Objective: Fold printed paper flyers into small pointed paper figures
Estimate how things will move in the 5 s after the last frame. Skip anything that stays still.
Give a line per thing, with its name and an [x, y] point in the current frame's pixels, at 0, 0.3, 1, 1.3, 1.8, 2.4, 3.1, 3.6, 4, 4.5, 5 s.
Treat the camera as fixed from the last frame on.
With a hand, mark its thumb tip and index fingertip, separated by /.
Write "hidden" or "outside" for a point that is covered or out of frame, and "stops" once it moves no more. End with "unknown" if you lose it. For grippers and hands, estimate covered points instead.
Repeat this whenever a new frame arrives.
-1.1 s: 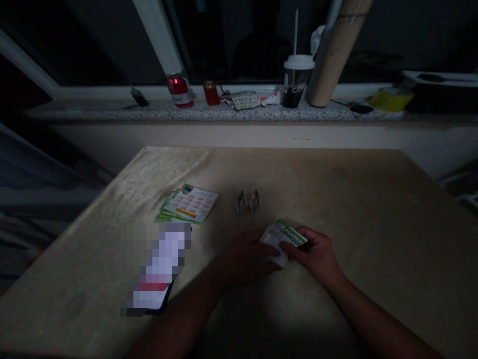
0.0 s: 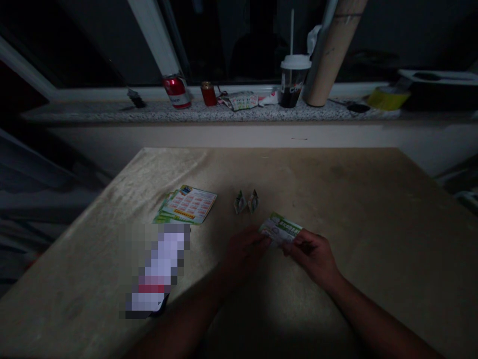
folded green and white paper flyer: [280, 229] [278, 231] [274, 243] [276, 244] [269, 237] [271, 243] stops
left hand: [268, 240]/[271, 245] [275, 251]/[275, 246] [281, 269]/[278, 253] [284, 266]/[279, 249] [271, 242]/[273, 244] [270, 247]/[263, 243] [272, 248]/[267, 241] [273, 241]/[269, 238] [275, 244]/[272, 239] [277, 248]/[273, 240] [277, 249]/[273, 240]
right hand: [284, 244]/[286, 250] [282, 243]/[286, 250] [285, 245]/[282, 247] [285, 246]/[281, 242] [280, 251]/[276, 247] [278, 248]/[277, 249] [277, 250]/[280, 251] [279, 245]/[281, 251] [280, 246]/[284, 251] stops

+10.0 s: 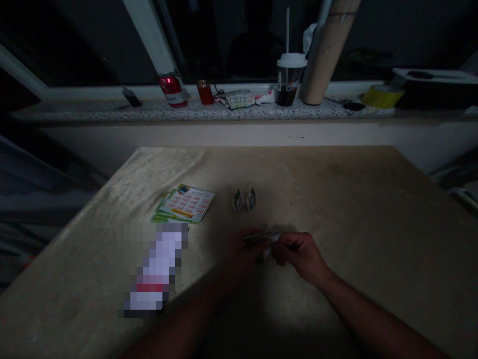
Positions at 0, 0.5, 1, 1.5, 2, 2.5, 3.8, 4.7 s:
folded green and white paper flyer: [267, 242] [268, 241] [266, 234] [265, 233] [264, 233] [268, 235] [277, 255] [275, 241]
left hand: [273, 240]/[270, 243] [272, 239]/[269, 242] [272, 236]/[269, 237] [271, 234]/[269, 232] [270, 234]/[268, 231] [274, 243]/[274, 239] [267, 250]/[272, 243] [270, 251]/[271, 254]
right hand: [271, 245]/[280, 258] [269, 248]/[277, 259] [268, 247]/[275, 260] [263, 250]/[271, 263] [262, 258]/[270, 270] [279, 238]/[281, 247] [291, 244]/[283, 243] [289, 253]/[283, 252]

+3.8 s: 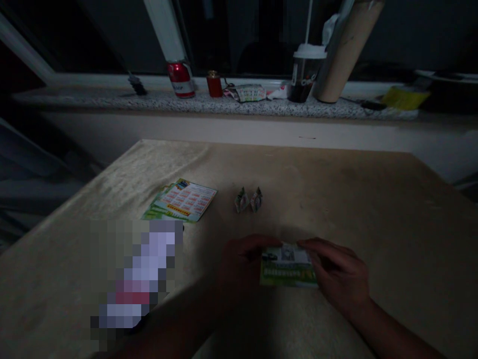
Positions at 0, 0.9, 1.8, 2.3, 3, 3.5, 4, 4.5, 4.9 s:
folded green and white paper flyer: [288, 267] [286, 249] [287, 238] [285, 237] [282, 237] [277, 234] [277, 240] [279, 242] [281, 247]
left hand: [276, 260]/[282, 251] [281, 262]/[280, 266] [278, 246]/[265, 255] [280, 244]/[264, 253] [276, 243]/[261, 251] [269, 238]/[256, 245] [268, 243]/[257, 244] [272, 242]/[267, 221] [282, 257]/[285, 255]
right hand: [305, 254]/[296, 252] [303, 265]/[297, 263] [298, 249]/[298, 260] [298, 251]/[300, 260] [297, 246]/[323, 255] [299, 249]/[301, 248] [296, 257]/[290, 254] [301, 255]/[296, 255] [296, 259]/[291, 261]

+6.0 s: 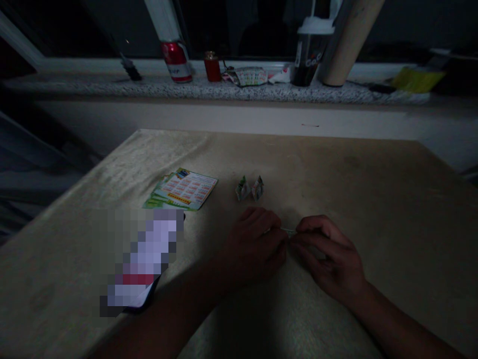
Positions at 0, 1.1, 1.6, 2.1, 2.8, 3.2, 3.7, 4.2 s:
folded green and white paper flyer: [288, 232] [287, 227] [286, 236] [291, 246] [294, 255] [293, 252] [295, 250] [295, 246]
left hand: [285, 241]/[284, 243] [267, 229]/[265, 229] [281, 241]/[282, 234] [286, 247]/[285, 249] [289, 245]/[284, 253] [286, 239]/[283, 248] [285, 239]/[283, 243] [281, 239]/[282, 239]
right hand: [297, 244]/[290, 245] [309, 233]/[307, 235] [301, 240]/[298, 242] [298, 249]/[296, 249] [288, 251]/[289, 259] [288, 248]/[290, 257] [287, 246]/[295, 252] [288, 243]/[295, 251]

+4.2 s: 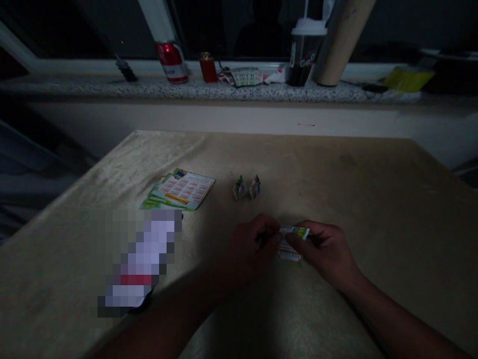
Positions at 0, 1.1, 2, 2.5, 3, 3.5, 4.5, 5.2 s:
folded green and white paper flyer: [292, 242] [296, 240] [289, 241] [288, 239] [288, 232] [283, 239] [281, 234] [286, 229]
left hand: [278, 236]/[279, 236] [285, 244]/[281, 255] [282, 245]/[287, 251] [279, 241]/[284, 246] [277, 233]/[274, 232] [276, 243]/[274, 248] [268, 233]/[263, 238] [257, 221]/[252, 227]
right hand: [285, 240]/[292, 248] [284, 241]/[291, 249] [290, 241]/[287, 218] [292, 240]/[292, 209] [289, 236]/[293, 211] [290, 242]/[286, 244] [297, 241]/[289, 241] [304, 234]/[301, 235]

